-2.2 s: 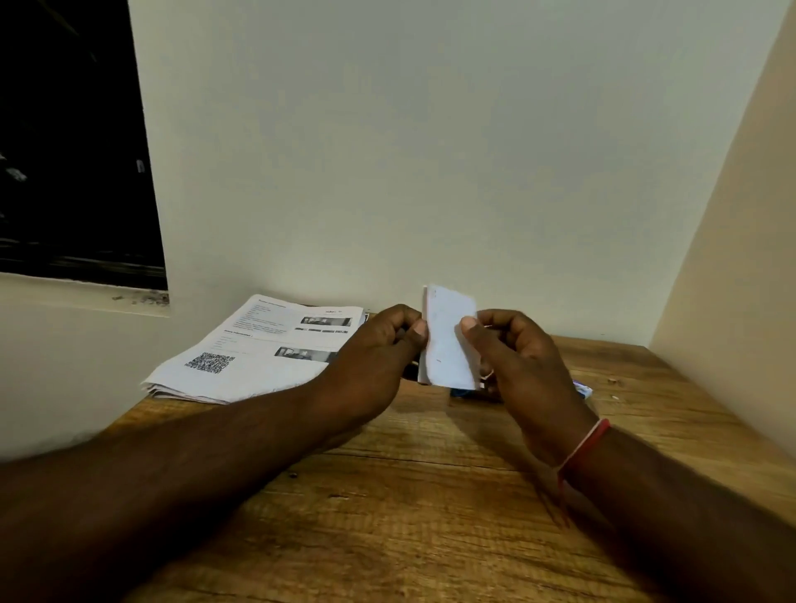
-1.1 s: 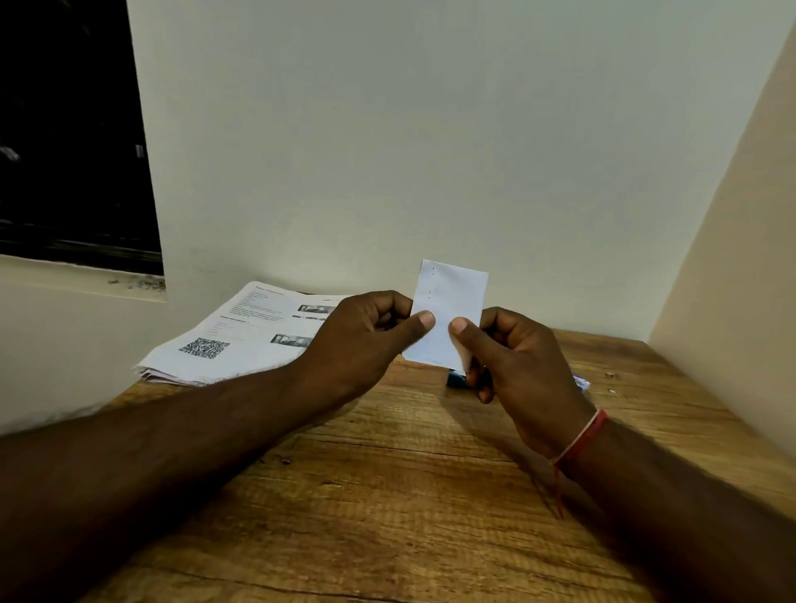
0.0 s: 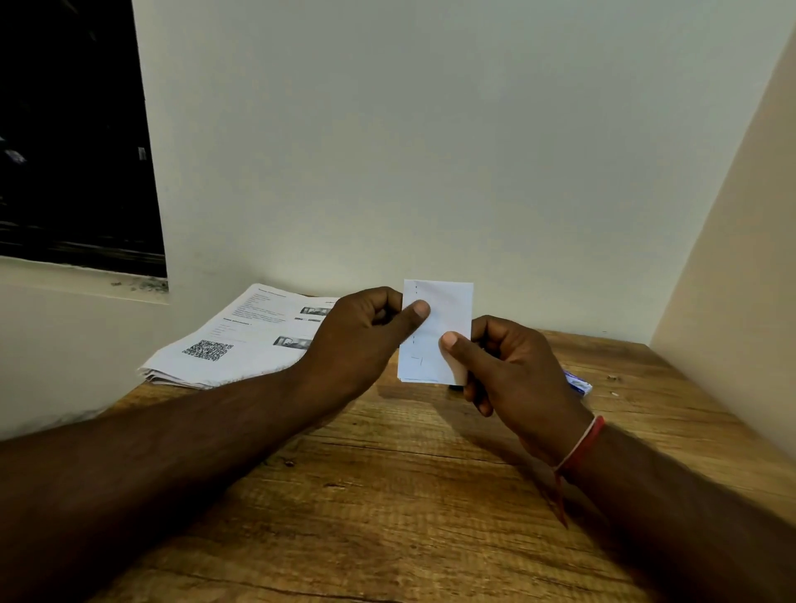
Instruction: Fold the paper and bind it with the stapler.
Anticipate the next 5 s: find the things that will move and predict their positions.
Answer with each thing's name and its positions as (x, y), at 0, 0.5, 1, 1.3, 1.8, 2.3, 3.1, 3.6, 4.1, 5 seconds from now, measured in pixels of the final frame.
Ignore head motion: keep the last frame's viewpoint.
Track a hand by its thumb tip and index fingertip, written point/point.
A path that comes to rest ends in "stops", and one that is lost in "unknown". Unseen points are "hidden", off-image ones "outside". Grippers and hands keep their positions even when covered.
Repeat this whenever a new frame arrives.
folded white paper: (435, 332) (428, 339) (432, 318) (451, 319) (428, 315) (436, 319) (436, 302) (429, 293) (437, 297) (451, 302)
blue and metal stapler: (458, 388) (458, 388) (458, 388) (458, 388) (458, 388) (458, 388) (458, 388) (453, 348) (442, 352) (445, 343)
left hand: (416, 298)/(413, 330) (405, 283)/(407, 317) (396, 285)/(426, 306) (445, 337)/(460, 328) (418, 318)/(411, 312) (440, 368)/(434, 333) (419, 347)/(410, 318) (415, 338)/(403, 310) (423, 339)/(404, 312) (436, 348)/(416, 319)
right hand: (453, 333)/(454, 353) (446, 339)/(446, 355) (460, 330)/(448, 351) (450, 340)/(425, 344) (468, 319)/(455, 335) (457, 339)/(464, 347) (460, 339)/(472, 332) (455, 354)/(452, 353) (448, 357)/(442, 353) (451, 354)/(447, 348)

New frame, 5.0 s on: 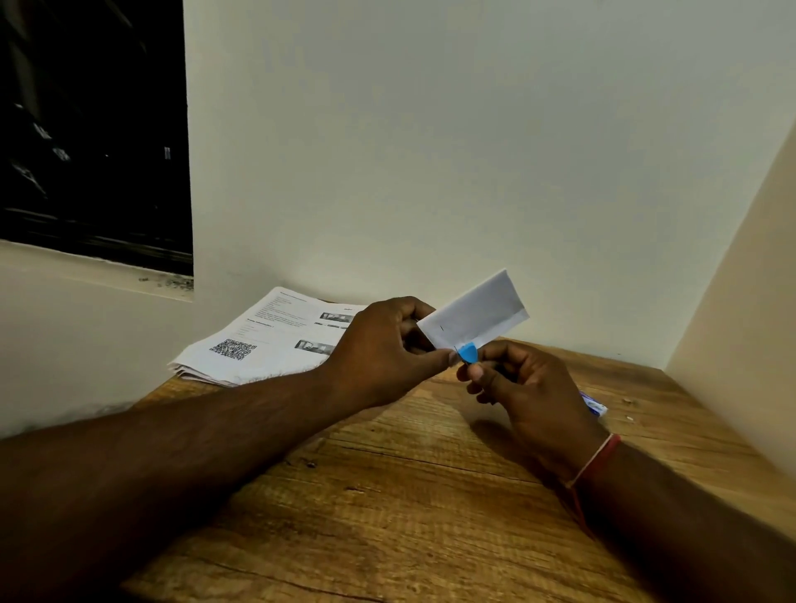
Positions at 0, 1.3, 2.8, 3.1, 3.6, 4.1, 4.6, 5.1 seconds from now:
folded white paper: (473, 316) (444, 313) (475, 357) (474, 352) (454, 376) (455, 380) (481, 370) (469, 335)
blue and metal stapler: (473, 356) (486, 393) (490, 401) stops
left hand: (456, 360)/(437, 330) (430, 318)/(423, 314) (444, 331)/(443, 341) (445, 327)/(444, 332) (462, 323)/(459, 356) (462, 342)/(468, 349) (448, 368)/(451, 382) (449, 345)/(444, 355)
right hand: (470, 367)/(466, 361) (466, 398)/(478, 385) (484, 343)/(484, 337) (484, 344)/(484, 330) (462, 376)/(469, 312) (457, 381)/(473, 304) (486, 353)/(494, 315) (458, 347)/(452, 367)

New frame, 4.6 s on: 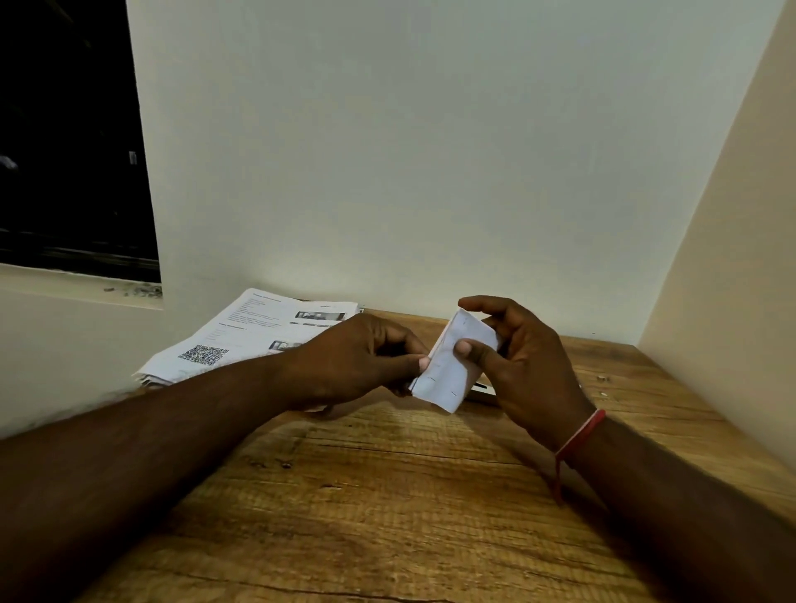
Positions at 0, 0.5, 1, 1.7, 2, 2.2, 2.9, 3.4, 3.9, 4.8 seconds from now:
folded white paper: (455, 359) (441, 325) (438, 327) (439, 323) (440, 316) (437, 306) (435, 319) (432, 318) (429, 320) (325, 338)
blue and metal stapler: (480, 393) (480, 393) (480, 393) (480, 393) (480, 393) (480, 393) (480, 393) (480, 393) (480, 393) (465, 382)
left hand: (423, 360)/(426, 373) (422, 336)/(419, 347) (426, 338)/(423, 348) (426, 330)/(423, 346) (428, 321)/(425, 335) (420, 322)/(400, 305) (424, 340)/(419, 318) (423, 340)/(418, 317) (424, 340)/(418, 315) (309, 330)/(312, 329)
right hand: (459, 342)/(464, 304) (430, 338)/(426, 358) (440, 339)/(433, 353) (446, 339)/(440, 350) (451, 335)/(445, 348) (460, 333)/(446, 340) (457, 334)/(450, 356) (465, 326)/(459, 329) (455, 353)/(454, 307) (443, 394)/(452, 375)

